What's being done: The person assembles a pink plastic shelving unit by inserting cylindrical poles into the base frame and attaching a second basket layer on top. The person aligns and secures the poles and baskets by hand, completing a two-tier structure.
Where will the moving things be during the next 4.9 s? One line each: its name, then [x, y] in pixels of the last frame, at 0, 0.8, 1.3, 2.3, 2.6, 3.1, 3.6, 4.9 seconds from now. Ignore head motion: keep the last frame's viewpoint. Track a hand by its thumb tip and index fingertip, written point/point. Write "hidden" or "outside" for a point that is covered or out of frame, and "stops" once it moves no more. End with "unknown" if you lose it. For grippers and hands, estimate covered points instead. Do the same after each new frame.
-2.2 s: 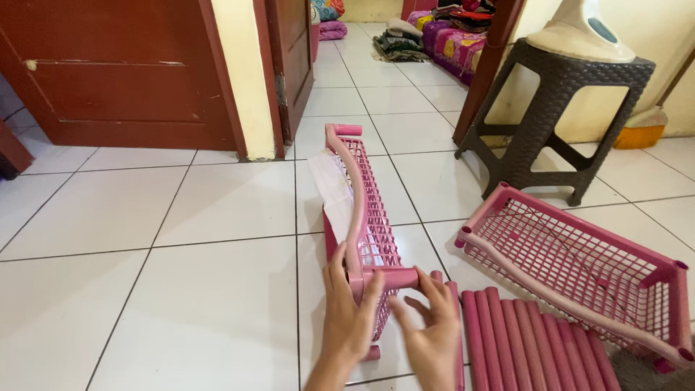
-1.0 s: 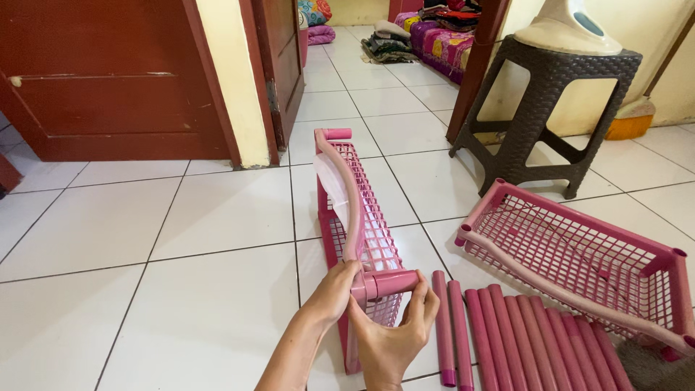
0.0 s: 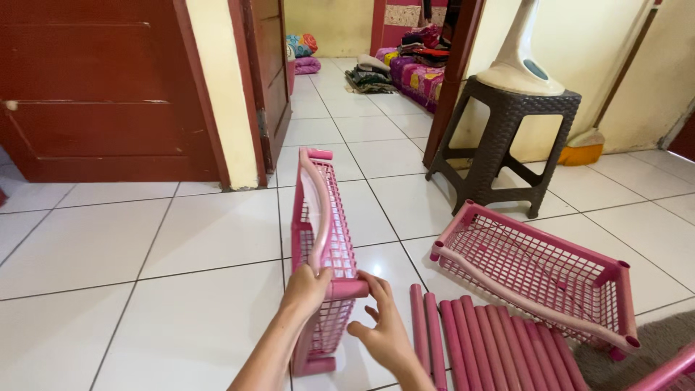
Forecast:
pink basket lined with white paper: [324, 250] [271, 309] [288, 300] [288, 293] [290, 290] [287, 292] [281, 293] [281, 294]
pink plastic pole: [419, 331] [419, 331] [419, 324] [443, 261] [416, 267] [397, 263] [397, 264] [403, 259]
left hand: [329, 269]/[321, 282] [253, 383]/[256, 360] [280, 363]/[281, 325] [362, 333]/[356, 311] [369, 328]/[369, 315] [368, 324]/[367, 315] [369, 330]/[356, 309] [371, 326]/[355, 323]
right hand: [350, 328]/[358, 273] [356, 380]/[352, 334] [407, 369]/[408, 341] [414, 291]/[417, 281] [401, 304]/[402, 290] [392, 263]/[393, 262] [383, 256]/[395, 266] [397, 241]/[398, 254]

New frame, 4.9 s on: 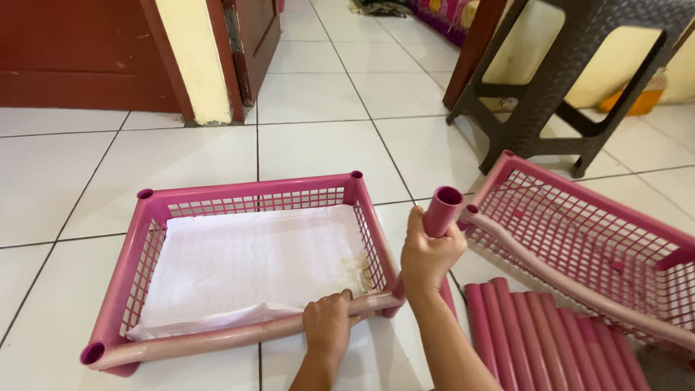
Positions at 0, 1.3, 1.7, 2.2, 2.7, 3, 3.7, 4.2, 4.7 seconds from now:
pink basket lined with white paper: [250, 268] [326, 227] [333, 230] [329, 222] [328, 225] [326, 221] [329, 220] [328, 214] [317, 231]
pink plastic pole: [427, 239] [459, 145] stops
pink plastic pole: [450, 310] [551, 253] [378, 274] [326, 275] [317, 286] [314, 286] [302, 271] [311, 266] [339, 321]
left hand: [368, 313]/[348, 308] [290, 315]/[279, 305] [340, 340]/[327, 311] [336, 333]/[321, 302] [338, 340]/[323, 318] [338, 343]/[323, 318] [340, 322]/[322, 315] [336, 313]/[323, 311] [353, 346]/[332, 312]
right hand: [416, 208]/[416, 226] [513, 259]/[531, 242] [356, 283]/[357, 269] [310, 289]/[312, 275] [307, 271]/[331, 274] [309, 261]/[318, 273] [307, 249]/[313, 260] [322, 241]/[323, 258] [317, 271]/[333, 277]

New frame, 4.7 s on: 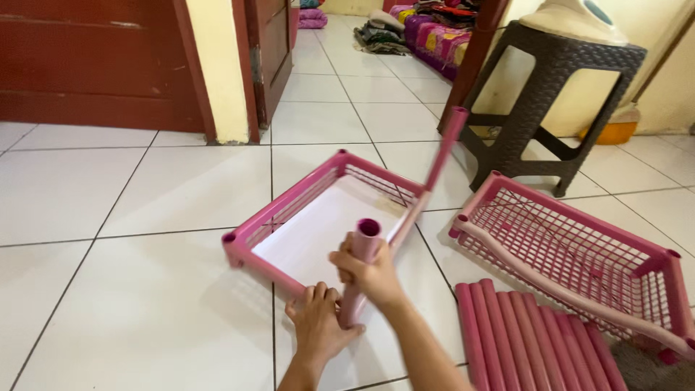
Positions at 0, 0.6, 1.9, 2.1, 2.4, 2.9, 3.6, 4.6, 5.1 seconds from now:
pink basket lined with white paper: [329, 230] [340, 226] [293, 223] [290, 224] [290, 222] [291, 220] [271, 237] [325, 248] [324, 238]
pink plastic pole: [359, 272] [350, 121] stops
pink plastic pole: [472, 337] [468, 339] [339, 251] [337, 250] [342, 243] [346, 244] [358, 249] [445, 159] [445, 159]
pink plastic pole: [489, 337] [489, 337] [489, 337] [489, 337] [489, 337] [489, 337] [489, 337] [485, 346] [385, 257]
left hand: [360, 331]/[341, 302] [291, 292]/[283, 274] [351, 324]/[338, 306] [352, 323]/[339, 306] [349, 319]/[338, 298] [354, 314]/[339, 300] [327, 319]/[318, 270] [327, 342]/[309, 292] [330, 334]/[313, 288]
right hand: [334, 255]/[347, 260] [461, 342]/[473, 313] [318, 258]/[324, 264] [324, 249]/[329, 245] [324, 227]/[340, 238] [330, 226]/[339, 240] [338, 228]/[350, 238] [484, 320]/[489, 323] [383, 227]/[385, 234]

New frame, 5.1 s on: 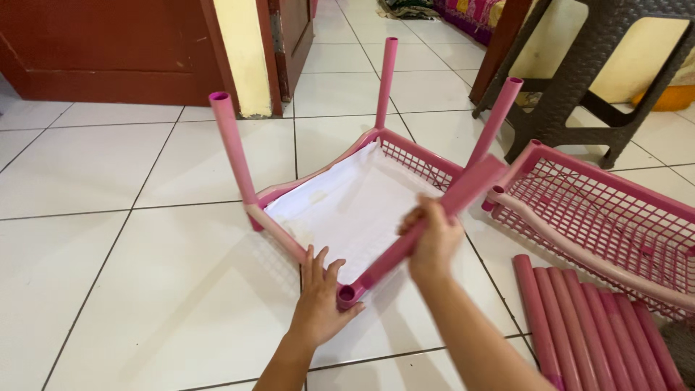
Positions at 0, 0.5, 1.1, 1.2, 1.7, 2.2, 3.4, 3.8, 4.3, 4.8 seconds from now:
pink basket lined with white paper: [356, 212] [368, 207] [370, 208] [371, 209] [365, 208] [343, 202] [352, 195] [347, 215] [354, 233] [342, 226]
pink plastic pole: [235, 149] [235, 149] [235, 149] [235, 149] [235, 149] [235, 149] [338, 214] [444, 249] [502, 239] [497, 210]
pink plastic pole: [386, 84] [386, 84] [386, 84] [386, 84] [386, 84] [386, 84] [386, 84] [386, 84] [209, 206] [210, 219]
pink plastic pole: [429, 228] [359, 228] [342, 229] [347, 229] [358, 222] [373, 217] [456, 113] stops
left hand: [362, 309]/[344, 262] [362, 305]/[344, 262] [359, 308]/[348, 281] [360, 306]/[348, 279] [367, 294]/[347, 283] [363, 280]/[353, 272] [347, 215]/[345, 188] [392, 255]/[412, 221] [221, 213]/[146, 181] [259, 221]/[195, 170]
right hand: [421, 200]/[422, 208] [343, 226]/[351, 240] [333, 239]/[348, 244] [329, 239]/[352, 244] [343, 223]/[350, 237] [356, 210]/[361, 231] [355, 201]/[366, 175] [432, 211]/[446, 222] [489, 206]/[511, 212] [506, 226]/[528, 191]

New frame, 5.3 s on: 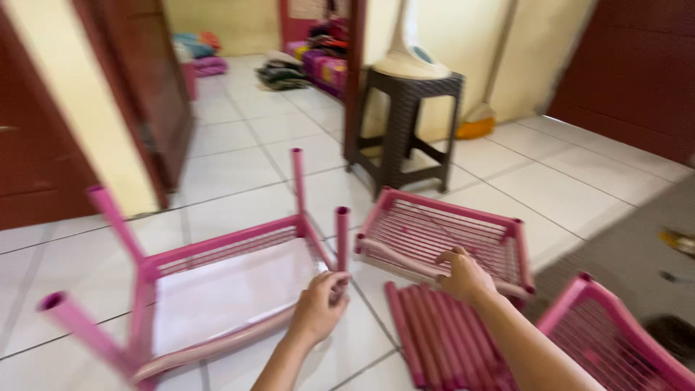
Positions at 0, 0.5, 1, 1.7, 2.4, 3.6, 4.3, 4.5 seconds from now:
pink plastic pole: [89, 335] [89, 335] [89, 335] [89, 335] [89, 335] [89, 335] [105, 336] [112, 334]
bright pink mesh basket: [608, 348] outside outside [463, 151] [195, 175] [196, 201] [183, 193] [189, 193]
left hand: [348, 296]/[346, 277] [515, 338]/[499, 316] [517, 360]/[508, 351] [321, 178]/[313, 186] [20, 231]/[46, 228] [32, 256]/[66, 264] [88, 289]/[83, 281] [109, 290]/[102, 279]
right hand: [439, 280]/[438, 261] outside outside [637, 211]/[630, 186] [356, 171]/[360, 161] [339, 194]/[338, 186] [313, 186]/[342, 177] [167, 244]/[163, 211]

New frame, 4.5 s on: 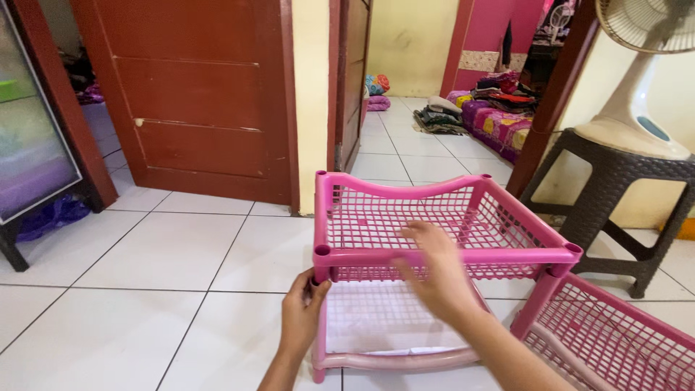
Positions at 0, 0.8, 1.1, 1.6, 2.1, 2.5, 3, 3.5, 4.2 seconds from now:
pink basket lined with white paper: [396, 326] [396, 326] [396, 326] [396, 326] [396, 326] [396, 326] [396, 326] [386, 333] [369, 324]
pink plastic pole: [320, 320] [312, 315] [315, 318] [279, 308] [302, 308] stops
bright pink mesh basket: [429, 225] [409, 232] [407, 232] [397, 237] [403, 237] [405, 235] [416, 236] [419, 240] [396, 231]
left hand: [328, 282]/[321, 270] [327, 281]/[316, 270] [330, 285]/[315, 273] [285, 263]/[267, 247] [452, 293]/[449, 263] [503, 285]/[508, 272] [508, 294]/[512, 280] [307, 243]/[293, 224] [380, 251]/[329, 243]
right hand: [397, 263]/[403, 234] [321, 272]/[321, 251] [318, 277]/[318, 257] [504, 266]/[508, 230] [528, 327]/[523, 304] [523, 313]/[520, 301] [524, 318]/[541, 293] [530, 281]/[521, 271] [481, 287]/[494, 282]

